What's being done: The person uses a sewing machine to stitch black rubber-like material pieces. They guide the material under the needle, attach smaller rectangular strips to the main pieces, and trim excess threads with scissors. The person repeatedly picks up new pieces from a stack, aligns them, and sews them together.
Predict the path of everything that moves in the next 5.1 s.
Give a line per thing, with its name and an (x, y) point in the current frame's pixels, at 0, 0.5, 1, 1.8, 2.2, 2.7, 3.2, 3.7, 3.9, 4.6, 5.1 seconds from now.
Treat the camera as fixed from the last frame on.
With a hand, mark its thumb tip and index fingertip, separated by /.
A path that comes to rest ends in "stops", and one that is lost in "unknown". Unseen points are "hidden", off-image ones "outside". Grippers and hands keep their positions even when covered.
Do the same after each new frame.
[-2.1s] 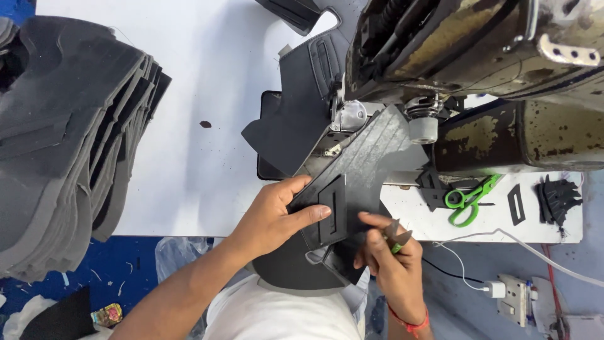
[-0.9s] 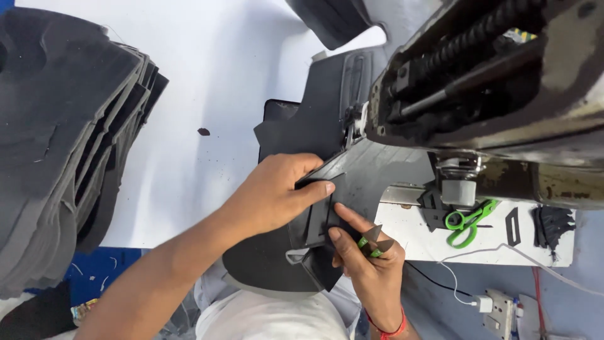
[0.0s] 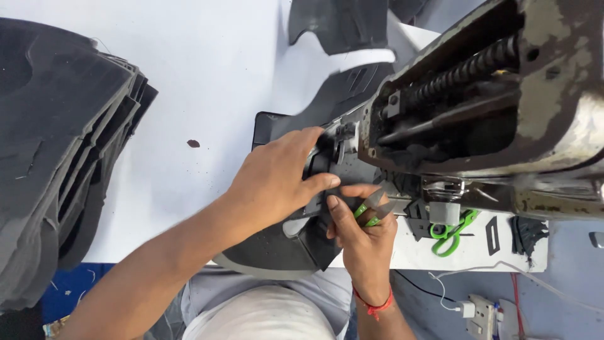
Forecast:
green thread snips: (372, 210) (375, 201) (378, 185) (310, 283) (296, 252) (277, 209) (256, 162) (245, 178) (240, 185) (382, 202) (373, 217)
black shoe upper piece: (344, 90) (344, 90) (344, 90) (344, 90) (266, 58) (219, 197) (205, 218) (212, 223) (195, 129) hidden hidden
black shoe upper piece: (307, 212) (309, 191) (309, 163) (324, 161) (328, 166) (303, 163) (301, 162) (303, 162) (304, 163) (322, 190) (327, 185)
black slotted rectangular strip: (319, 194) (323, 171) (330, 136) (315, 125) (321, 139) (302, 144) (300, 147) (300, 148) (300, 145) hidden hidden
left hand: (332, 178)/(316, 133) (338, 169)/(323, 121) (323, 148)/(328, 101) (273, 140)/(264, 125) (279, 157)/(258, 99) (231, 157)/(217, 91) (224, 172)/(207, 99) (222, 178)/(212, 108) (196, 117)/(181, 64) (330, 207)/(310, 153) (331, 206)/(312, 149)
right hand: (334, 202)/(341, 191) (338, 191)/(358, 184) (349, 166)/(362, 167) (289, 292)/(293, 277) (320, 242)/(314, 247) (284, 200)/(285, 198) (246, 166)/(241, 158) (243, 158)/(236, 172) (232, 198)/(241, 187) (356, 195)/(359, 171) (348, 207)/(358, 180)

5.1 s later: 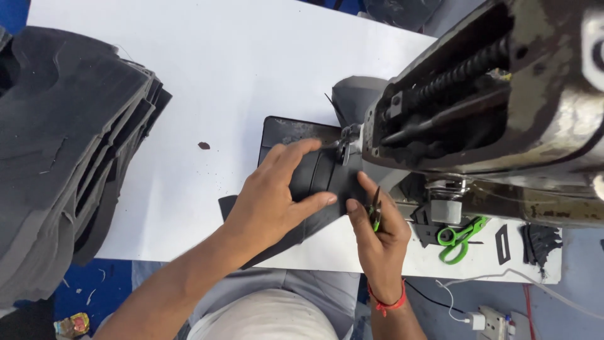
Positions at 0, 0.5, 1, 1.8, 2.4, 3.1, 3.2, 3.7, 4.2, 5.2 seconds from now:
green thread snips: (376, 212) (385, 188) (423, 209) (386, 210) (398, 186) (405, 189) (406, 190) (412, 193) (375, 218) (396, 178)
black shoe upper piece: (330, 179) (333, 146) (312, 136) (320, 195) (333, 169) (302, 137) (296, 152) (331, 139) (337, 172) (324, 141)
black slotted rectangular strip: hidden hidden hidden (343, 182) (349, 153) hidden hidden hidden hidden hidden
left hand: (334, 198)/(316, 142) (344, 167)/(320, 107) (318, 169)/(299, 187) (322, 202)/(309, 144) (333, 165)/(326, 113) (344, 120)/(373, 95) (337, 111)/(371, 77) (336, 186)/(330, 163) (328, 167)/(324, 145) (329, 145)/(332, 91)
right hand: (351, 202)/(362, 175) (364, 173)/(365, 170) (401, 184)/(411, 175) (362, 203)/(372, 176) (376, 172)/(375, 169) (401, 154)/(409, 139) (395, 160)/(402, 142) (391, 184)/(403, 169) (349, 213)/(357, 192) (377, 161)/(374, 163)

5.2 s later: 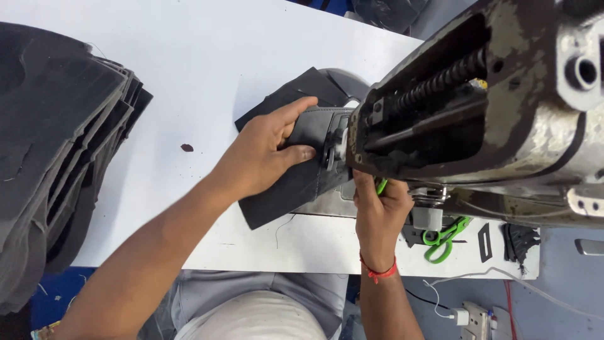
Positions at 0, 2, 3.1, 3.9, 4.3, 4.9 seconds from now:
green thread snips: (380, 185) (428, 275) (370, 309) (367, 294) (359, 281) (357, 250)
black shoe upper piece: (307, 151) (287, 134) stops
black shoe upper piece: (38, 127) (6, 257) (328, 268) (334, 252) (329, 246) (308, 230)
black slotted rectangular strip: hidden (396, 243) (323, 280) (322, 268) (320, 256) (313, 221)
left hand: (312, 154)/(315, 100) outside (322, 299)/(320, 279) (320, 287)/(321, 269) (325, 251)/(314, 229) (320, 199)/(308, 202)
right hand: (361, 168)/(359, 170) (395, 264)/(397, 258) (337, 303)/(347, 287) (340, 289)/(341, 266) (332, 277)/(333, 256) (321, 247)/(329, 219)

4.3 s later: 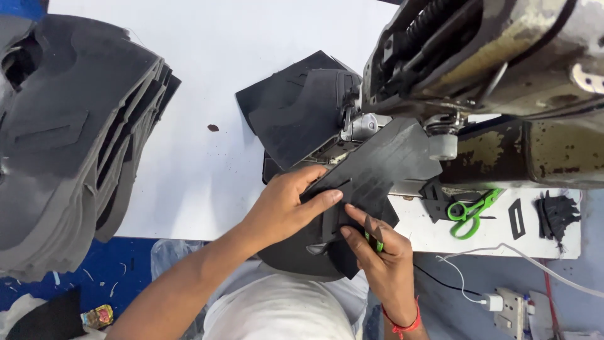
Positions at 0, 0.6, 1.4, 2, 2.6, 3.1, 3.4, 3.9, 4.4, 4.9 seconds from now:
green thread snips: (374, 237) (372, 203) (374, 170) (381, 142) (414, 260) hidden hidden hidden hidden hidden
black shoe upper piece: (300, 109) (300, 109) (300, 109) (300, 109) (300, 109) (300, 109) (231, 67) (249, 122) (248, 153) (247, 155)
black shoe upper piece: (344, 203) (324, 186) (316, 165) (318, 139) (329, 123) (323, 110) (325, 119) (322, 122) (314, 126) (314, 120)
black slotted rectangular strip: (335, 210) (329, 176) (328, 142) (333, 111) (319, 100) (314, 84) (320, 99) (318, 106) stops
left hand: (339, 196)/(330, 182) (335, 151)/(324, 156) (341, 135)/(325, 88) (334, 123)/(328, 74) (323, 112)/(305, 82) (277, 127)/(257, 96) (277, 114)/(246, 55) (244, 109)/(239, 47) (236, 124)/(229, 59) (237, 123)/(232, 50)
right hand: (347, 234)/(348, 214) (336, 201)/(344, 176) (341, 164)/(359, 164) (352, 132)/(367, 132) (380, 248)/(391, 245) (325, 222)/(312, 229) (323, 190)/(319, 200) (297, 170)/(300, 166) (257, 117)/(251, 115) (259, 110)/(251, 125)

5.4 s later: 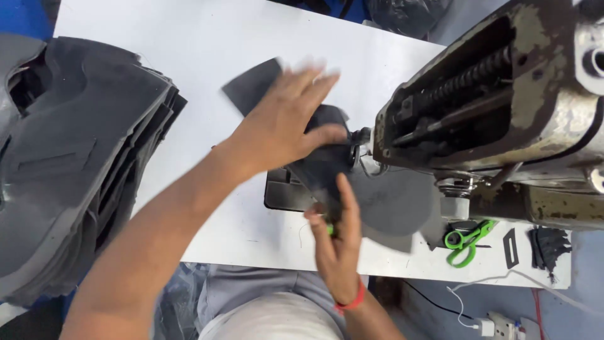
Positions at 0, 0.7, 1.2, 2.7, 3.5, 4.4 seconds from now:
green thread snips: (329, 225) (394, 197) (394, 192) (403, 209) (402, 180) (426, 192)
black shoe upper piece: (330, 156) (340, 186) (338, 165) (334, 202) (332, 171) (334, 126)
black slotted rectangular strip: hidden hidden hidden (355, 187) (355, 146) hidden
left hand: (340, 134)/(334, 72) (343, 192)/(339, 143) (351, 175)/(340, 121) (340, 200)/(325, 151) (342, 146)/(337, 106) (336, 174)/(330, 156)
right hand: (305, 218)/(335, 180) (372, 187)/(374, 168) (368, 182)/(375, 164) (377, 202)/(383, 179) (383, 165)/(381, 162) (403, 184)/(416, 170)

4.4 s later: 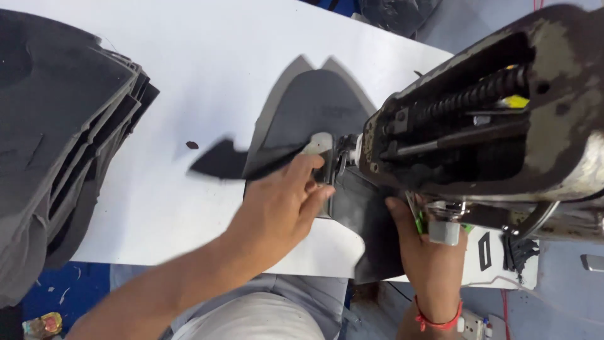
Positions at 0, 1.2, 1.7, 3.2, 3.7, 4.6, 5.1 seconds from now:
green thread snips: (416, 213) (390, 227) (391, 201) (407, 239) (384, 270) (370, 305) (363, 292)
black shoe upper piece: (326, 137) (326, 188) (326, 159) (282, 144) stops
black shoe upper piece: (42, 123) (42, 123) (42, 123) hidden outside (331, 275) (328, 274)
black slotted rectangular strip: hidden hidden hidden (379, 221) (353, 254) (330, 282) (323, 275)
left hand: (324, 188)/(319, 168) (320, 199)/(315, 141) (326, 157)/(330, 101) unknown
right hand: (393, 202)/(408, 189) (365, 212)/(375, 193) (371, 180)/(371, 181) (380, 233)/(387, 232) (356, 264)/(362, 262) (340, 298)/(348, 284) (333, 290)/(341, 280)

